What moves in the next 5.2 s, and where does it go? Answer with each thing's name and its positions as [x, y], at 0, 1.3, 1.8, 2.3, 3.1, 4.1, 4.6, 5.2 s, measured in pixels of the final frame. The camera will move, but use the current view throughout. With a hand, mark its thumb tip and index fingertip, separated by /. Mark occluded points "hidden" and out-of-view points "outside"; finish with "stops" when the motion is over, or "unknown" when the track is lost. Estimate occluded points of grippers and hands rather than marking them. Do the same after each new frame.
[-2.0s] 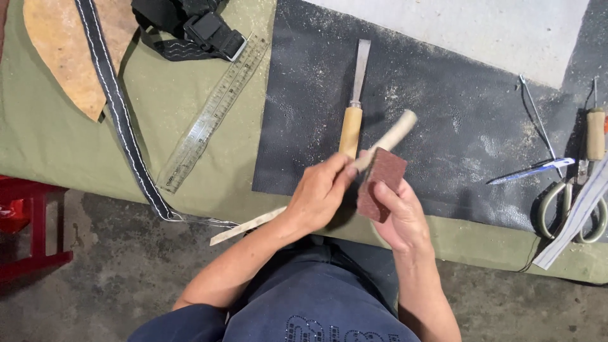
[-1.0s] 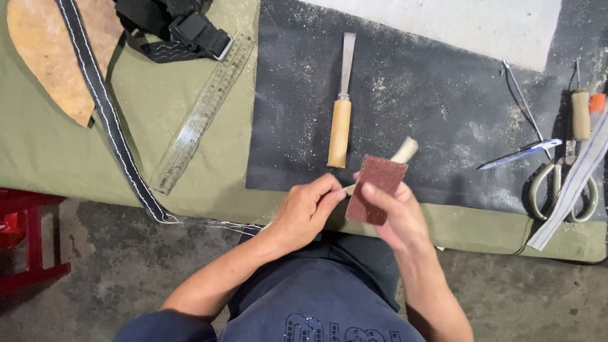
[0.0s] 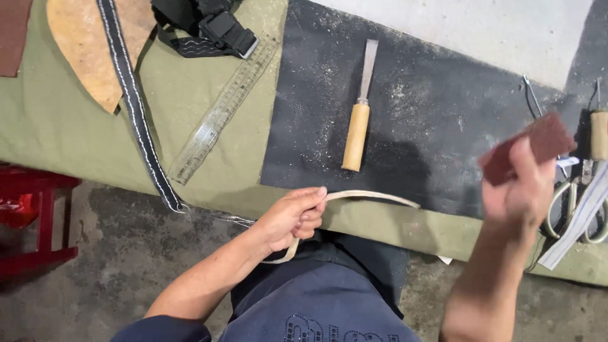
long thin beige leather strip: [351, 194] [372, 195] [362, 196] [413, 160] [379, 159] [385, 150] [363, 154] [353, 162]
reddish-brown folded sandpaper: [525, 149] [423, 182] [398, 184] [381, 195] [448, 180] [386, 197] [506, 150] [503, 145]
left hand: [327, 191]/[320, 211] [348, 206]/[344, 221] [347, 198]/[344, 213] [348, 194]/[344, 209] [340, 188]/[340, 201] [333, 190]/[334, 202] [313, 198]/[316, 210] [299, 206]/[297, 221]
right hand: [500, 147]/[508, 133] [402, 185]/[409, 170] [379, 187]/[385, 173] [372, 189]/[376, 177] [433, 181]/[433, 167] [382, 198]/[379, 171] [499, 140]/[491, 136] [495, 135]/[498, 134]

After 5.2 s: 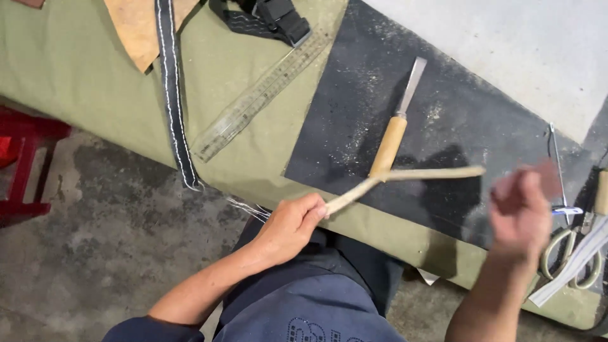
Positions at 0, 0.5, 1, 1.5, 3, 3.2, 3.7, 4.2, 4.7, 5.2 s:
long thin beige leather strip: [389, 176] [384, 211] [418, 188] [413, 175] [444, 168] [452, 174] [417, 188] [416, 169] [455, 167] [442, 172]
reddish-brown folded sandpaper: [524, 187] [429, 200] [384, 230] [414, 222] [407, 200] [397, 206] [464, 182] outside [398, 198] [565, 147]
left hand: [325, 209]/[321, 223] [344, 221]/[340, 233] [354, 211]/[350, 225] [354, 201]/[352, 212] [357, 207]/[353, 219] [359, 205]/[355, 217] [356, 207]/[352, 219] [323, 204]/[320, 217] [361, 202]/[351, 215] [345, 200]/[346, 213]
right hand: [518, 177]/[521, 175] [419, 199]/[417, 197] [380, 222]/[375, 208] [412, 220]/[405, 197] [394, 197]/[398, 192] [395, 198]/[398, 190] [452, 175]/[455, 167] outside [392, 190]/[388, 181] [568, 137]/[572, 139]

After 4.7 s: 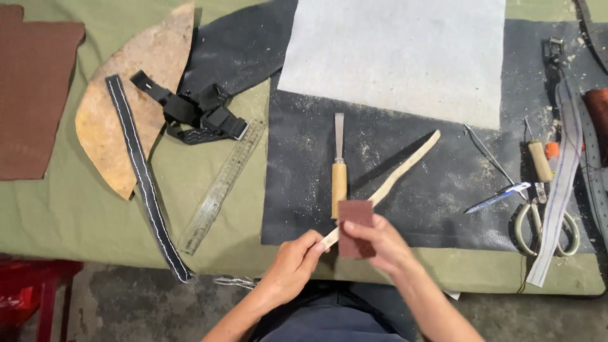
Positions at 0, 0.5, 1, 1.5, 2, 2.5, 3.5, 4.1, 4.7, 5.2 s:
long thin beige leather strip: [385, 188] [383, 194] [378, 167] [382, 200] [367, 181] [385, 175] [380, 183] [375, 192] [380, 176] [386, 175]
reddish-brown folded sandpaper: [356, 228] [473, 139] [370, 238] [473, 148] [374, 237] [386, 205] [358, 241] [405, 195] [366, 236] [352, 240]
left hand: [321, 244]/[318, 257] [310, 246]/[315, 256] [329, 235]/[326, 244] [305, 249]/[307, 261] [325, 235]/[335, 241] [323, 243]/[328, 254] [324, 241]/[328, 255] [313, 250]/[319, 262] [321, 244]/[325, 258] [324, 240]/[327, 253]
right hand: [348, 223]/[345, 216] [468, 132]/[477, 131] [366, 235]/[360, 225] [466, 141]/[470, 140] [366, 231]/[368, 227] [375, 211]/[375, 205] [351, 234]/[352, 220] [396, 198]/[396, 196] [363, 231]/[367, 243] [344, 237]/[349, 229]

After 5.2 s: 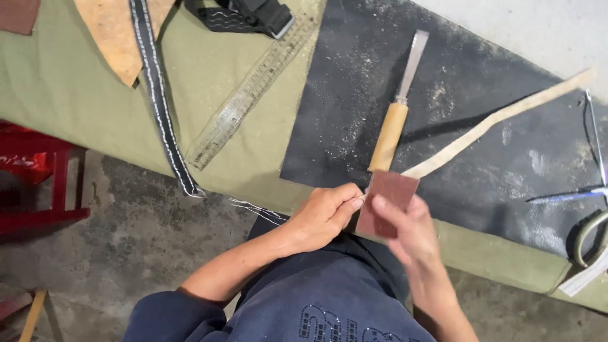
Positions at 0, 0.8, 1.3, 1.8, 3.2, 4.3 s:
long thin beige leather strip: [465, 140] [482, 152] [479, 148] [477, 145] [275, 217] [413, 215]
reddish-brown folded sandpaper: [387, 203] [450, 180] [402, 199] [405, 189] [575, 209] [445, 218]
left hand: [356, 197]/[356, 211] [352, 194]/[365, 217] [363, 203]/[365, 216] [360, 197]/[358, 208] [127, 228]/[116, 216] [404, 218]/[397, 236]
right hand: [379, 197]/[385, 189] [433, 178]/[446, 167] [389, 195]/[396, 179] [394, 184]/[400, 172] [568, 200]/[577, 183] [430, 212]/[435, 199]

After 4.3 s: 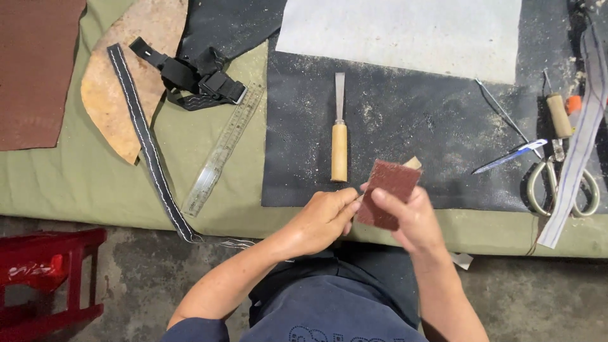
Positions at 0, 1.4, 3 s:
long thin beige leather strip: [362, 198] [309, 249] [273, 11]
reddish-brown folded sandpaper: [389, 194] [370, 188] [432, 142]
left hand: [355, 202]/[356, 219] [336, 193]/[338, 208] [319, 20]/[310, 1]
right hand: [375, 192]/[377, 182] [350, 192]/[356, 177] [430, 151]/[446, 142]

